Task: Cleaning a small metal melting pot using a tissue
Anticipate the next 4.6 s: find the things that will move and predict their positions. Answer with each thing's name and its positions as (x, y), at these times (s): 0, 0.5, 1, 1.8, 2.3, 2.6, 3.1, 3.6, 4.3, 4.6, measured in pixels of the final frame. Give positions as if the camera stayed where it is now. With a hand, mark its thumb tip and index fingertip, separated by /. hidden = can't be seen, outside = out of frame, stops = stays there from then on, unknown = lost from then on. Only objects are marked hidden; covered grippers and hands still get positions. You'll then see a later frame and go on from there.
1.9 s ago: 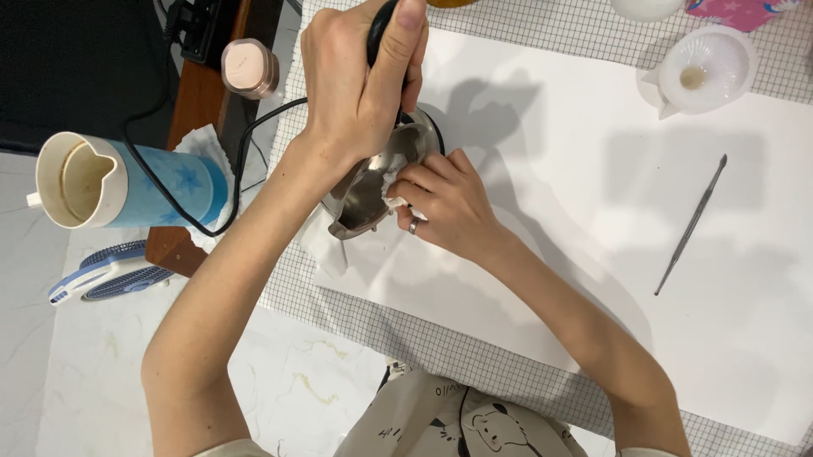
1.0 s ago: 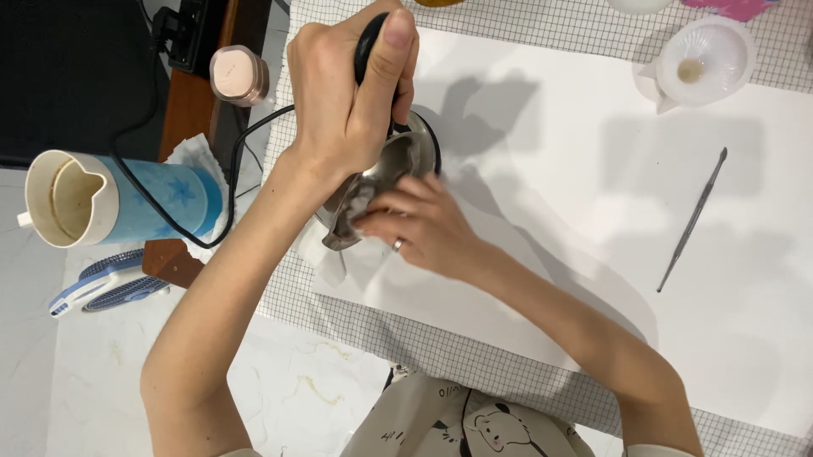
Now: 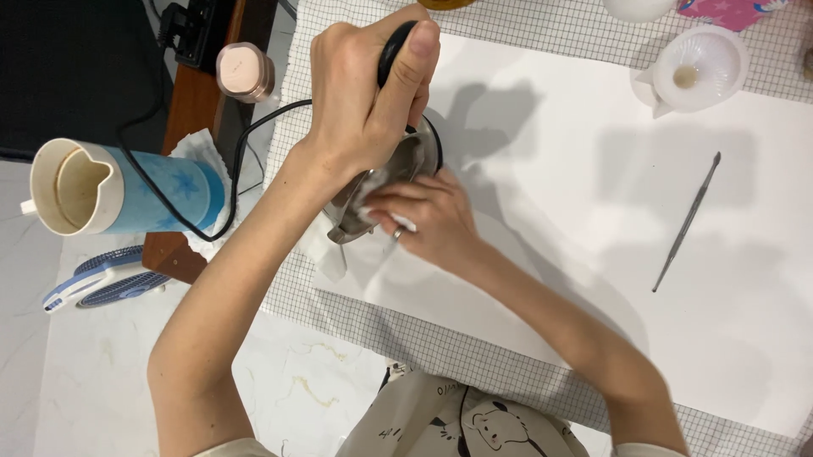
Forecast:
steel melting pot with black handle: (373, 185) (378, 192) (368, 193) (369, 194) (357, 200) (364, 194) (357, 194) (341, 197) (334, 202) (347, 198)
crumpled white tissue: (368, 198) (359, 213) (372, 192) (348, 212) (379, 176) (346, 235) (347, 218) (386, 183) (363, 209) (353, 220)
left hand: (422, 27)/(416, 93) (445, 45)/(434, 83) (424, 32)/(419, 92) (433, 39)/(426, 91) (412, 41)/(408, 87) (434, 43)/(432, 81) (428, 45)/(419, 78) (405, 51)/(414, 83) (409, 58)/(414, 92) (426, 57)/(420, 91)
right hand: (370, 208)/(368, 205) (360, 217)/(355, 211) (388, 200)/(379, 200) (386, 257)/(354, 211) (419, 243)/(378, 182) (386, 306)/(345, 222) (389, 284)/(356, 211) (426, 212)/(387, 178) (407, 222)/(380, 196) (386, 260)/(357, 214)

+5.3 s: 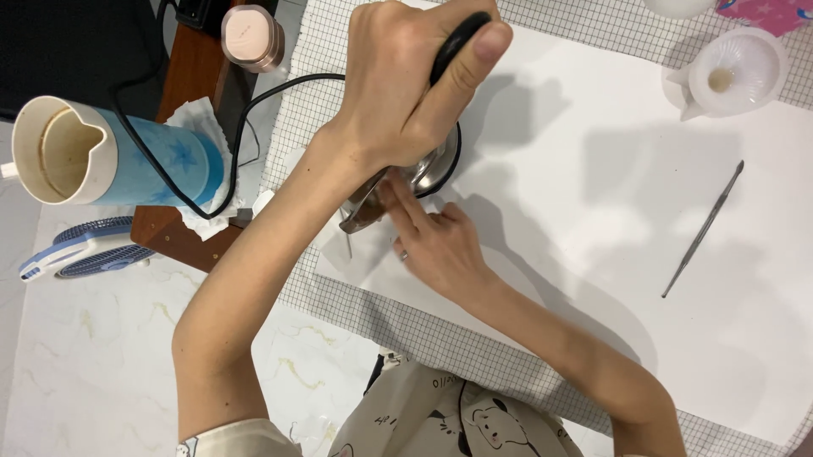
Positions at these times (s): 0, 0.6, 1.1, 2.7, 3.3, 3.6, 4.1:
steel melting pot with black handle: (386, 189) (391, 184) (408, 177) hidden (409, 159) (400, 130) (398, 97)
crumpled white tissue: (380, 194) (393, 181) hidden (421, 152) (411, 147) hidden hidden
right hand: (423, 228)/(389, 188) (433, 226)/(392, 191) (441, 214)/(395, 173) (445, 210)/(406, 165) (438, 211)/(412, 151) (385, 234)/(398, 184) (422, 218)/(452, 209)

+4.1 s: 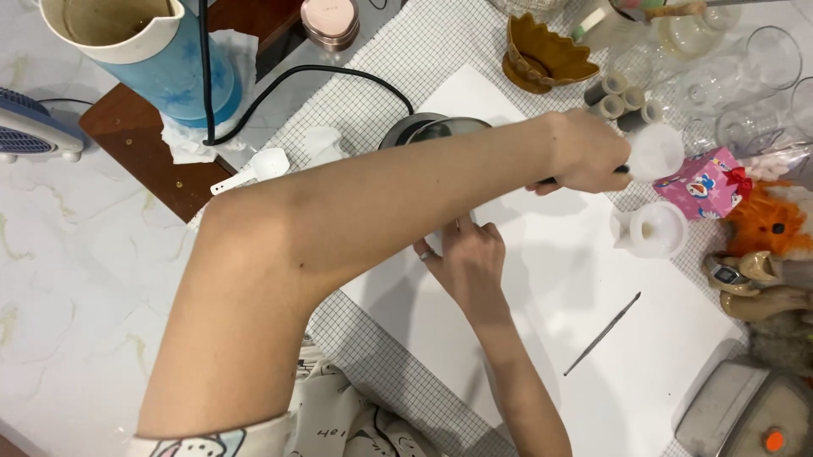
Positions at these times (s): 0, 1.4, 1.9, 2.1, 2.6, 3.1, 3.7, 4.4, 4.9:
steel melting pot with black handle: (445, 131) (445, 165) (442, 163) (450, 161) (430, 158) (427, 154) (464, 152) (442, 156) (447, 150)
crumpled white tissue: hidden (418, 183) (422, 177) (437, 183) (427, 181) (427, 181) (427, 181) (428, 172) (435, 166)
left hand: (622, 183)/(580, 188) (591, 187)/(590, 208) (585, 182)/(591, 206) (590, 183)/(597, 208) (568, 193)/(573, 214) (567, 218)/(591, 214) (424, 255)/(426, 246) (422, 178)/(421, 179) (414, 176)/(419, 178)
right hand: (417, 236)/(446, 239) (387, 236)/(424, 182) (396, 231)/(422, 187) (428, 224)/(436, 186) (433, 268)/(435, 233) (497, 215)/(515, 194) (511, 210)/(513, 218) (494, 212)/(505, 218) (497, 207)/(513, 226)

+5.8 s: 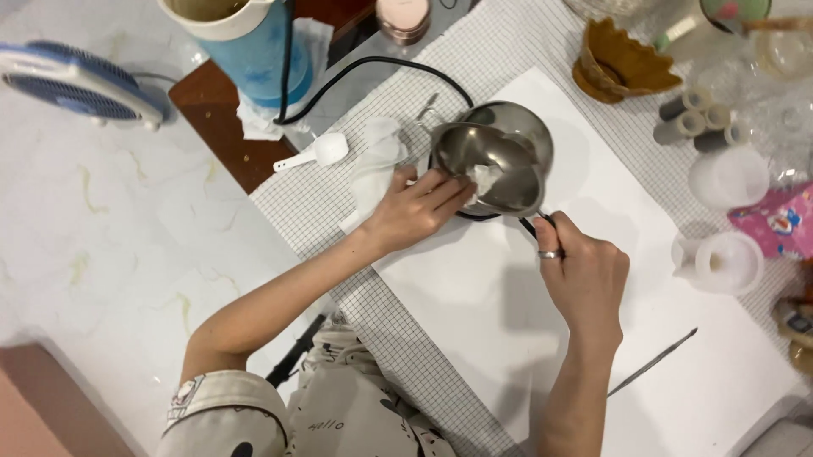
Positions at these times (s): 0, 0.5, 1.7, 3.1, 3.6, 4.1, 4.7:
steel melting pot with black handle: (492, 159) (500, 164) (492, 169) (535, 173) (529, 175) (534, 164) (564, 157)
crumpled white tissue: (481, 180) (450, 182) (441, 175) (441, 178) (438, 182) (436, 177) (446, 187)
left hand: (463, 184)/(467, 188) (457, 207)/(456, 201) (445, 191)/(444, 189) (443, 178)/(449, 161) (455, 185)/(454, 180) (451, 170)/(453, 187) (456, 184)/(463, 206)
right hand: (537, 222)/(550, 245) (542, 226)/(543, 263) (499, 256)/(505, 245) (540, 274)/(542, 261) (534, 275)/(536, 261) (521, 261)/(520, 250) (520, 250)/(521, 241)

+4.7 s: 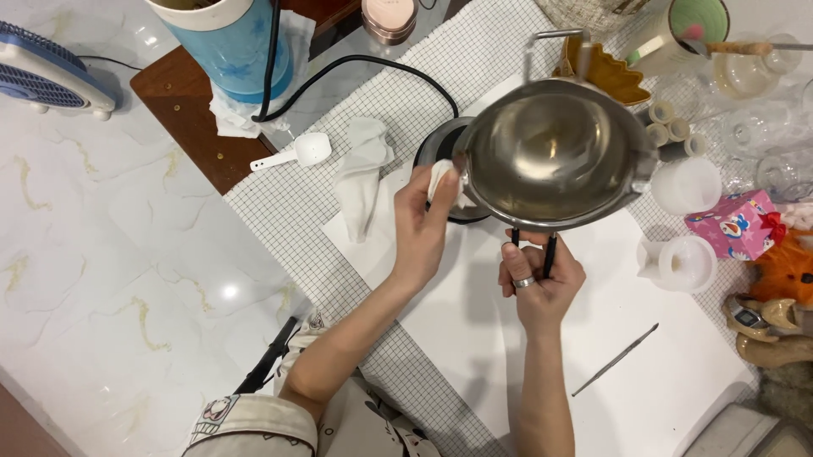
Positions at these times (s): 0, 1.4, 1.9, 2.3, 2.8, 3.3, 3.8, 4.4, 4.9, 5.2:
steel melting pot with black handle: (554, 154) (545, 133) (525, 142) (533, 139) (509, 148) (482, 164) (484, 163) (485, 165) (481, 162) (479, 160)
crumpled white tissue: (446, 180) (462, 157) (463, 150) (507, 196) (400, 156) (453, 157) (471, 147) (492, 180) (479, 190) (496, 197)
left hand: (452, 178)/(458, 200) (453, 175)/(455, 169) (473, 173)/(464, 164) (500, 214)/(505, 214) (409, 169)/(398, 164) (447, 166)/(456, 164) (427, 182)/(465, 157) (454, 212)/(478, 191) (447, 228)/(479, 200) (445, 226)/(486, 187)
right hand: (511, 243)/(512, 235) (559, 242)/(539, 238) (503, 236)/(489, 234) (539, 237)/(520, 233) (500, 238)/(506, 232) (500, 248)/(506, 247) (500, 251)/(506, 248) (500, 250)/(505, 248) (495, 248)/(500, 249) (489, 240)/(498, 242)

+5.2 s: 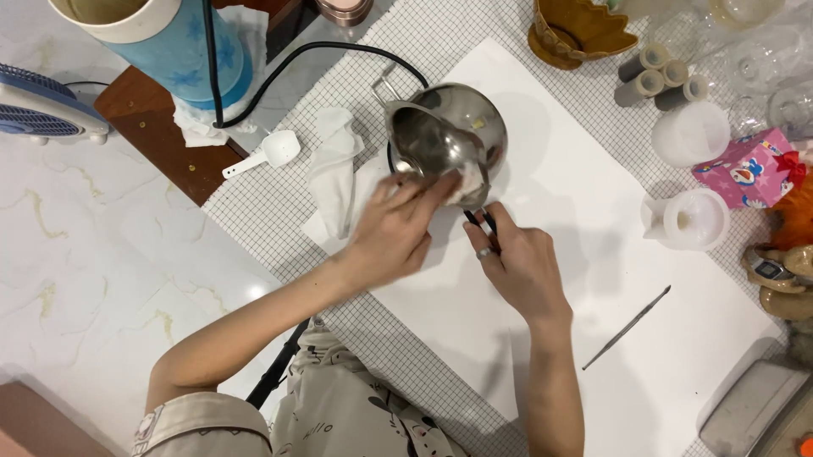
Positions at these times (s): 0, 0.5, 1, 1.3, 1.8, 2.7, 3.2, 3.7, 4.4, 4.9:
crumpled white tissue: (466, 182) (414, 139) (429, 147) (444, 155) (415, 140) (427, 147) (412, 154) (402, 83) (392, 115) (332, 91)
left hand: (418, 218)/(453, 172) (412, 161)/(420, 155) (395, 152)/(416, 152) (417, 162)/(434, 165) (370, 150)/(393, 147) (393, 150)/(404, 151) (392, 172)/(398, 161) (408, 103)/(400, 110) (399, 113)/(376, 96) (329, 96)/(299, 84)
right hand: (468, 226)/(477, 228) (459, 212)/(475, 212) (459, 213)/(475, 219) (455, 208)/(478, 220) (449, 209)/(474, 221) (451, 207)/(472, 221) (452, 206)/(472, 219) (459, 207)/(474, 205) (459, 205)/(474, 208) (455, 203)/(471, 218)

